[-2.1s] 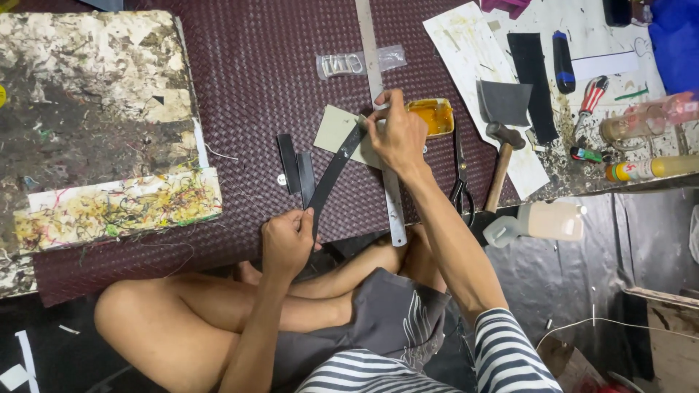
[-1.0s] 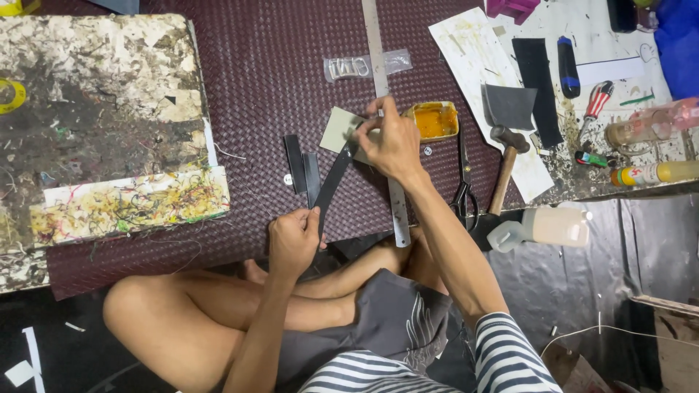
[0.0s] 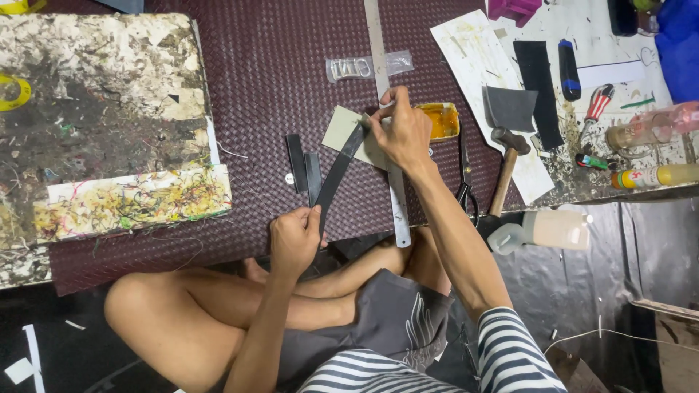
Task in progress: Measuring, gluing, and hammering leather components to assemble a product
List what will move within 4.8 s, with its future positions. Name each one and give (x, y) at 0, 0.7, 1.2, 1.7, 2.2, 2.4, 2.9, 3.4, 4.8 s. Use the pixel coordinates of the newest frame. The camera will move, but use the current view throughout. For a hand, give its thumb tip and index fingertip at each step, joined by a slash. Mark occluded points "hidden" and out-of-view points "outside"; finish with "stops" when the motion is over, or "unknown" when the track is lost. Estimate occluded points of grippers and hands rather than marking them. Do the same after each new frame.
long black leather strap: (327, 195) (341, 182) (336, 163) (334, 174) (330, 188) (332, 186) (321, 186) (326, 182) (328, 185)
small glue spreader: (366, 120) (439, 122) (450, 130) (436, 140) (384, 163) (374, 173) (384, 172) (388, 170) (370, 140)
beige rectangular card: (357, 138) (357, 138) (357, 138) (362, 146) (353, 159) (353, 159) (350, 158) (346, 157) (348, 163)
left hand: (317, 210)/(323, 222) (342, 193)/(342, 204) (339, 169)/(324, 170) (329, 140)/(341, 107) (346, 209)/(326, 165) (349, 202)/(331, 162) (335, 192)/(310, 152) (327, 201)/(328, 183) (322, 215)/(324, 193)
right hand: (374, 121)/(385, 101) (440, 126)/(457, 108) (457, 132)/(485, 120) (441, 143)/(465, 138) (392, 163)/(412, 157) (379, 173)/(400, 166) (389, 175)/(411, 167) (398, 170)/(420, 165) (375, 143)/(386, 127)

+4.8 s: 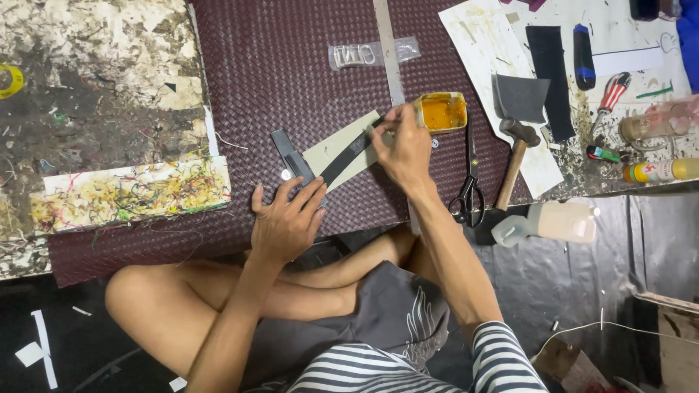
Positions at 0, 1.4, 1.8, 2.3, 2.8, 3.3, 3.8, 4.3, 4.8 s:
long black leather strap: (329, 176) (339, 170) (338, 164) (338, 157) (342, 159) (348, 150) (354, 140) stops
small glue spreader: (372, 130) (449, 106) (452, 128) (343, 153) (373, 117) (452, 110) (420, 155) (363, 129) (361, 136)
left hand: (322, 206)/(325, 184) (331, 208)/(327, 185) (333, 203)/(327, 182) (325, 210)/(325, 185) (325, 209)/(325, 187) (337, 203)/(331, 180) (326, 212)/(325, 187) stops
right hand: (377, 133)/(389, 116) (452, 106)/(472, 92) (459, 127)/(476, 120) (348, 155)/(363, 142) (378, 120)/(391, 105) (462, 110)/(480, 100) (429, 153)/(443, 144) (368, 130)/(379, 116) (367, 139)/(380, 121)

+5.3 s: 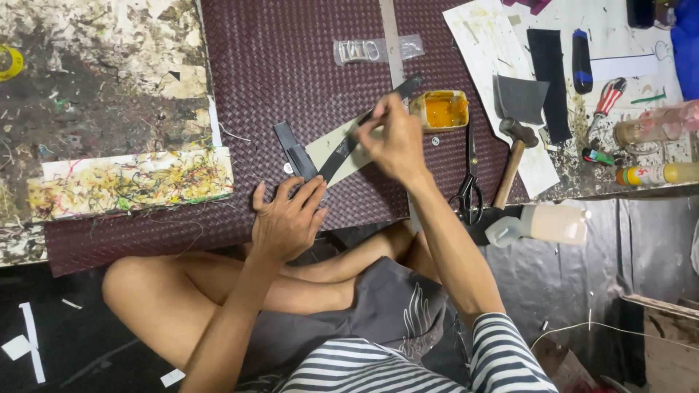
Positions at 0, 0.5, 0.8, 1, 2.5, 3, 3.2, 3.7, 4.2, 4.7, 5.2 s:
long black leather strap: (357, 133) (359, 128) (368, 120) (369, 118) (359, 128) (366, 121) (363, 124) (374, 120) (371, 115) (369, 114) (365, 115)
small glue spreader: (355, 132) (443, 112) (464, 117) (423, 147) (359, 117) (385, 113) (370, 111) (440, 116) (364, 164) (324, 172) (323, 165)
left hand: (322, 207)/(325, 182) (335, 203)/(328, 178) (330, 204)/(327, 178) (326, 211)/(326, 186) (325, 213)/(324, 187) (327, 214)/(325, 188) (324, 215)/(323, 188) (339, 209)/(336, 180) (328, 207)/(326, 181) stops
right hand: (361, 130)/(373, 114) (450, 112)/(465, 101) (470, 116)/(493, 109) (430, 148)/(450, 136) (366, 120)/(373, 105) (387, 116)/(405, 102) (373, 117)/(383, 103) (444, 117)/(459, 106) (362, 161)/(382, 149) (333, 170)/(338, 156) (328, 162)/(336, 149)

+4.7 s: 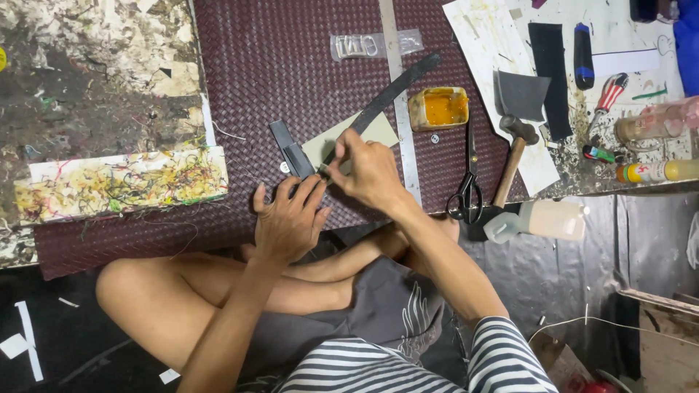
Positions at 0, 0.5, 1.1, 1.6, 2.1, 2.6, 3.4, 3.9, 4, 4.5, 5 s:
long black leather strap: (370, 112) (367, 113) (363, 116) (365, 112) (361, 113) (361, 107) (361, 117) (234, 104) (209, 102) (84, 89) (78, 89)
small glue spreader: (325, 170) (324, 164) (346, 135) (334, 151) (367, 102) (370, 186) (391, 181) (390, 185) (391, 187) (385, 184) (393, 173)
left hand: (327, 206)/(323, 179) (325, 206)/(320, 180) (326, 207)/(320, 180) (326, 205)/(320, 180) (326, 205)/(321, 182) (325, 178)/(314, 166) (402, 164)/(374, 108) unknown
right hand: (334, 168)/(339, 155) (329, 161)/(337, 147) (351, 139)/(363, 125) (340, 153)/(345, 142) (374, 104)/(384, 93) (375, 189)/(399, 196) (398, 185)/(418, 192) (396, 188)/(417, 196) (396, 187)/(418, 195) (392, 185)/(415, 193) (397, 176)/(408, 173)

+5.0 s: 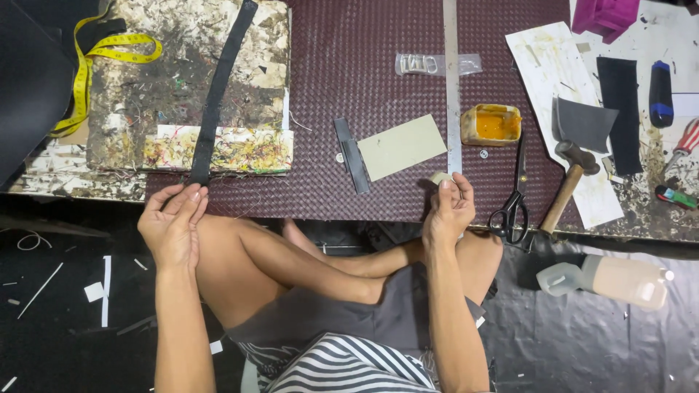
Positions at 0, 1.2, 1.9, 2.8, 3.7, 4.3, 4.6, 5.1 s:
long black leather strap: (216, 92) (235, 93) stops
small glue spreader: (440, 179) (424, 186) (422, 184) (425, 182) (466, 199) (485, 244) (496, 252) (525, 162)
short black leather strip: (346, 147) (346, 147) (346, 147) (358, 152) (400, 150) stops
short grey leather strip: (356, 167) (356, 167) (356, 167) (356, 167) (345, 155) stops
small round metal snap: (339, 157) (339, 157) (339, 157) hidden hidden (369, 178) (477, 165) (479, 165)
left hand: (198, 197)/(177, 188) (178, 192)/(169, 188) (327, 203)/(319, 188) (354, 157)/(360, 148) (343, 172)/(352, 168) (374, 176)/(374, 162) (479, 163)/(484, 157) (396, 172)/(394, 164)
right hand: (443, 182)/(455, 181) (431, 189)/(437, 185) (429, 186)/(433, 183) (432, 185)/(434, 182) (473, 204)/(475, 200) (491, 250)/(496, 246) (504, 256)/(508, 253) (522, 170)/(533, 166)

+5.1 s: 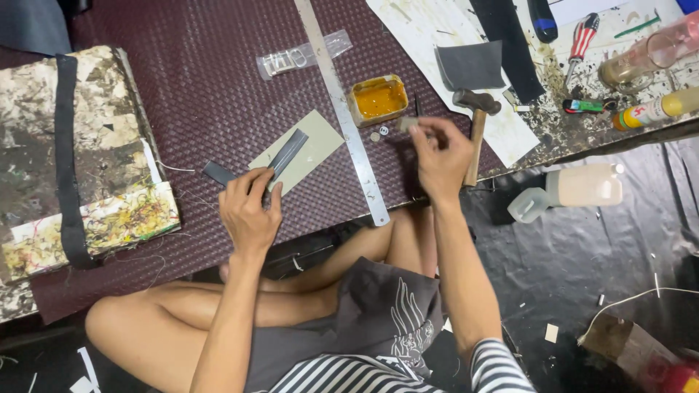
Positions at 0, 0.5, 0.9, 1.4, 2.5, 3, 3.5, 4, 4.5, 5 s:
small glue spreader: (407, 124) (387, 94) (371, 146) (274, 158) (306, 132) (310, 118) (302, 142) (323, 159) (336, 177) (348, 165)
beige rectangular card: (297, 153) (297, 153) (297, 153) (297, 153) (297, 153) (297, 153) (291, 158) (297, 156) (297, 160) (262, 162)
short black leather strip: (285, 155) (286, 154) (282, 157) (271, 168) (276, 160) (278, 159) (280, 157) (287, 155) (291, 162) (272, 165)
left hand: (282, 181)/(276, 174) (277, 189)/(271, 182) (273, 190)/(267, 179) (265, 192)/(262, 183) (264, 192)/(264, 184) (269, 187)/(262, 179) (270, 183)/(254, 163) (278, 194)/(255, 149) (263, 170)/(270, 160) (314, 224)/(318, 214)
right hand: (408, 133)/(416, 125) (388, 97)/(386, 90) (377, 137)/(376, 131) (276, 157)/(276, 152) (310, 131)/(308, 130) (313, 117)/(318, 107) (304, 142)/(306, 133) (328, 160)/(332, 152) (340, 181)/(347, 172) (353, 168)/(360, 161)

